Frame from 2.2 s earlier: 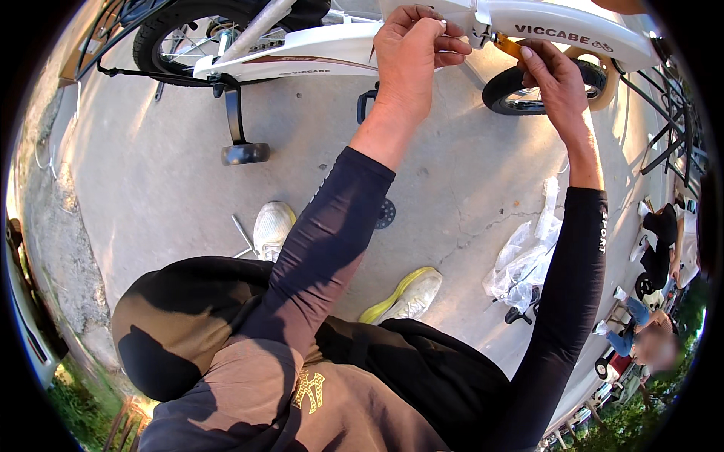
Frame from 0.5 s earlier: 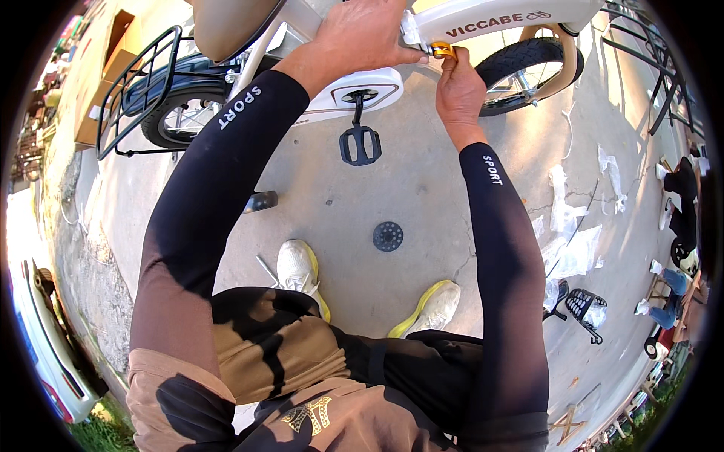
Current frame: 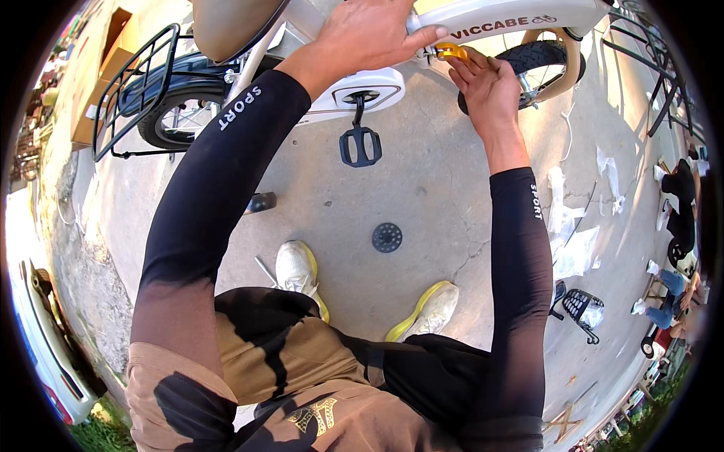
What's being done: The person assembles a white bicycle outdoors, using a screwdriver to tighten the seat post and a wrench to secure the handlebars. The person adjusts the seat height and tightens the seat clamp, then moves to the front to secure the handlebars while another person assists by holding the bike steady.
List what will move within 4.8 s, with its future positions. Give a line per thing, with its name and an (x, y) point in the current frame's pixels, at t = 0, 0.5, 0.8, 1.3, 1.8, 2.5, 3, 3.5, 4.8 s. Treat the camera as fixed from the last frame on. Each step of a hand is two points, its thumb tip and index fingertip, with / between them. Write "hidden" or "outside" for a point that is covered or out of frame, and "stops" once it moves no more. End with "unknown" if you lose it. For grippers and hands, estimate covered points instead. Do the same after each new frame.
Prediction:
gold quick-release lever: (451, 51) (444, 53) (443, 57) (441, 63) (443, 52) (450, 47) (451, 51) (460, 51) (452, 51)
left hand: (431, 34)/(397, 15) (417, 9)/(400, 8) (416, 10)/(402, 7) (418, 7)/(403, 8) (411, 3)/(395, 9) (408, 12)/(400, 11) (408, 10)/(402, 6) (407, 14)/(401, 9) (437, 9)/(411, 15)
right hand: (484, 56)/(459, 46) (450, 35)/(420, 35) (445, 32)/(416, 20) (438, 51)/(422, 34) (460, 57)/(440, 53) (464, 62)/(472, 70) (466, 51)/(459, 73) (464, 39)/(448, 33) (460, 44)/(444, 33)

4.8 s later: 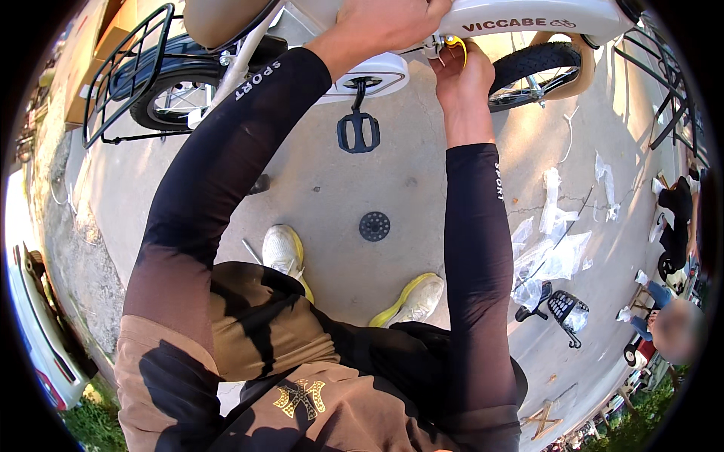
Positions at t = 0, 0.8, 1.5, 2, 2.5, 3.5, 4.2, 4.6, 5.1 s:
gold quick-release lever: (458, 46) (452, 48) (447, 50) (447, 48) (437, 52) hidden (444, 50) stops
left hand: (447, 3)/(418, 6) (455, 49)/(419, 7) (462, 13)/(434, 14) (462, 15)/(436, 14) (457, 16)/(428, 12) (211, 191)/(218, 202) (206, 183)/(208, 185) (294, 99)/(297, 54) (218, 3)/outside
right hand: (467, 40)/(451, 27) (488, 25)/(450, 10) (503, 42)/(464, 12) (509, 76)/(471, 23) (483, 55)/(463, 41) (425, 46)/(436, 10) (533, 153)/(550, 121) (445, 42)/(450, 51) unknown

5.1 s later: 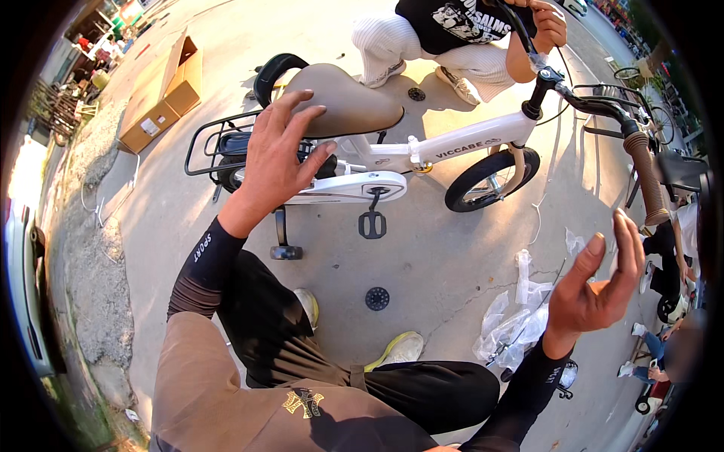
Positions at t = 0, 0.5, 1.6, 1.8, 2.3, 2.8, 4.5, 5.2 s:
brown bicycle saddle with post: (337, 99) (352, 106) (320, 99) (323, 91) (313, 84) (312, 95) stops
silver seat clamp: hidden hidden (351, 123) (351, 123) (354, 114) (365, 119) hidden hidden
left hand: (328, 143)/(321, 107) (300, 91)/(311, 108) (277, 110)/(287, 90) (326, 119)/(327, 109) (354, 112)/(356, 101) (354, 109)/(360, 95) (347, 147)/(347, 127) (357, 128)/(351, 98)
right hand: (598, 232)/(621, 218) (393, 123)/(409, 112) (388, 55)/(377, 61) (395, 64)/(386, 70) (414, 62)/(390, 67) (360, 82)/(355, 83) (351, 97)/(338, 98) (364, 82)/(354, 82)

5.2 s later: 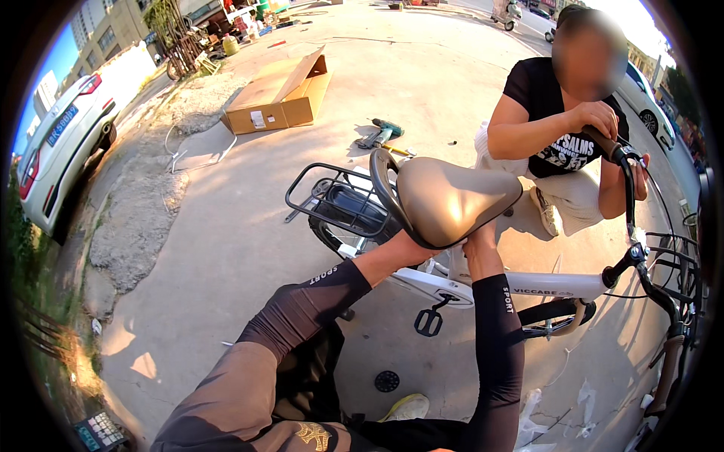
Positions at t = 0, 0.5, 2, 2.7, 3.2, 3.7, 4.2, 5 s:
brown bicycle saddle with post: (450, 200) (450, 200) (443, 211) (451, 213) (450, 218) (453, 219) (446, 214) (459, 197)
left hand: (461, 238)/(468, 207) (438, 226)/(448, 204) (442, 234)/(452, 245) (442, 239)/(448, 243) (447, 247)/(452, 243) (450, 240)/(453, 240) (440, 237)/(445, 242) (448, 228)/(439, 231)
right hand: (478, 189)/(469, 185) (475, 215)/(464, 210) (461, 200)/(449, 194) (461, 201)/(445, 200) (455, 223)/(446, 218) (471, 226)/(463, 219) (466, 220)/(464, 202) (478, 202)/(495, 162)

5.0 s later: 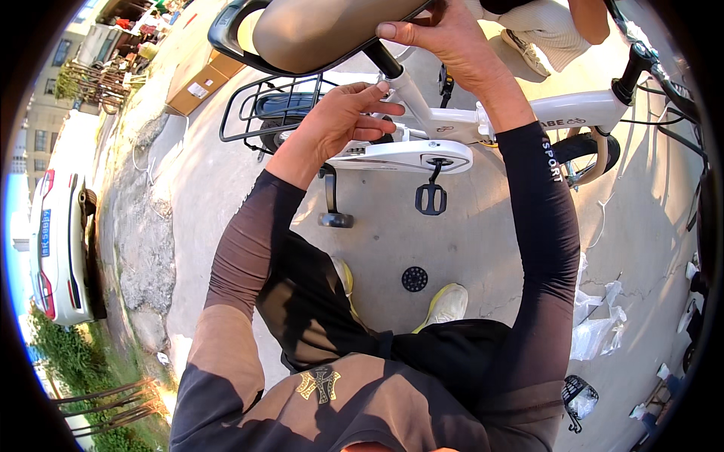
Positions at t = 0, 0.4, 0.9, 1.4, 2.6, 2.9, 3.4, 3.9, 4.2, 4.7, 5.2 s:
silver seat clamp: (391, 78) (395, 80) (398, 74) (399, 81) (403, 80) (406, 80) (402, 82) (399, 80) (403, 77) (416, 81) (403, 74)
left hand: (384, 82)/(383, 91) (394, 85)/(388, 64) (394, 87)/(396, 81) (395, 86)/(401, 90) (398, 90)/(401, 87) (398, 90)/(402, 94) (395, 88)/(396, 97) (390, 83)/(394, 94) (394, 85)/(399, 96) (406, 78)/(406, 80) (400, 59)/(394, 47)
right hand: (382, 28)/outside (389, 33)/outside (417, 50)/(398, 49) (400, 47)/(392, 51) (378, 52)/(376, 50) (373, 42)/(371, 44) (380, 38)/(375, 40) (396, 37)/(391, 45) (418, 68)/(408, 58) (408, 106)/(411, 68) (406, 99)/(419, 79)

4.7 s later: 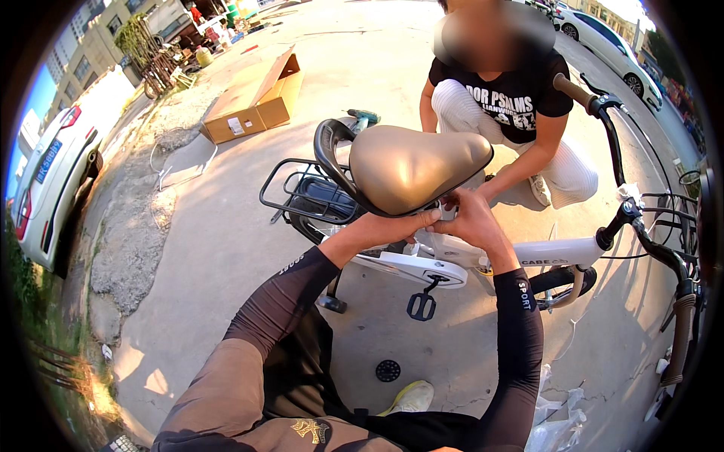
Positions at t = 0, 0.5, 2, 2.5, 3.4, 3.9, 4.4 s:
brown bicycle saddle with post: (409, 167) (409, 167) (409, 167) (409, 167) (409, 167) (420, 173) (391, 108)
left hand: (439, 209)/(437, 207) (440, 193)/(437, 179) (429, 192)/(433, 183) (431, 193)/(440, 178) (450, 214)/(449, 202) (442, 231)/(452, 190) (419, 186)/(420, 162)
right hand: (431, 228)/(441, 194) (431, 222)/(445, 206) (437, 169)/(435, 167) (420, 222)/(437, 234) (451, 235)/(448, 245) (435, 232)/(459, 205) (410, 163)/(419, 148)

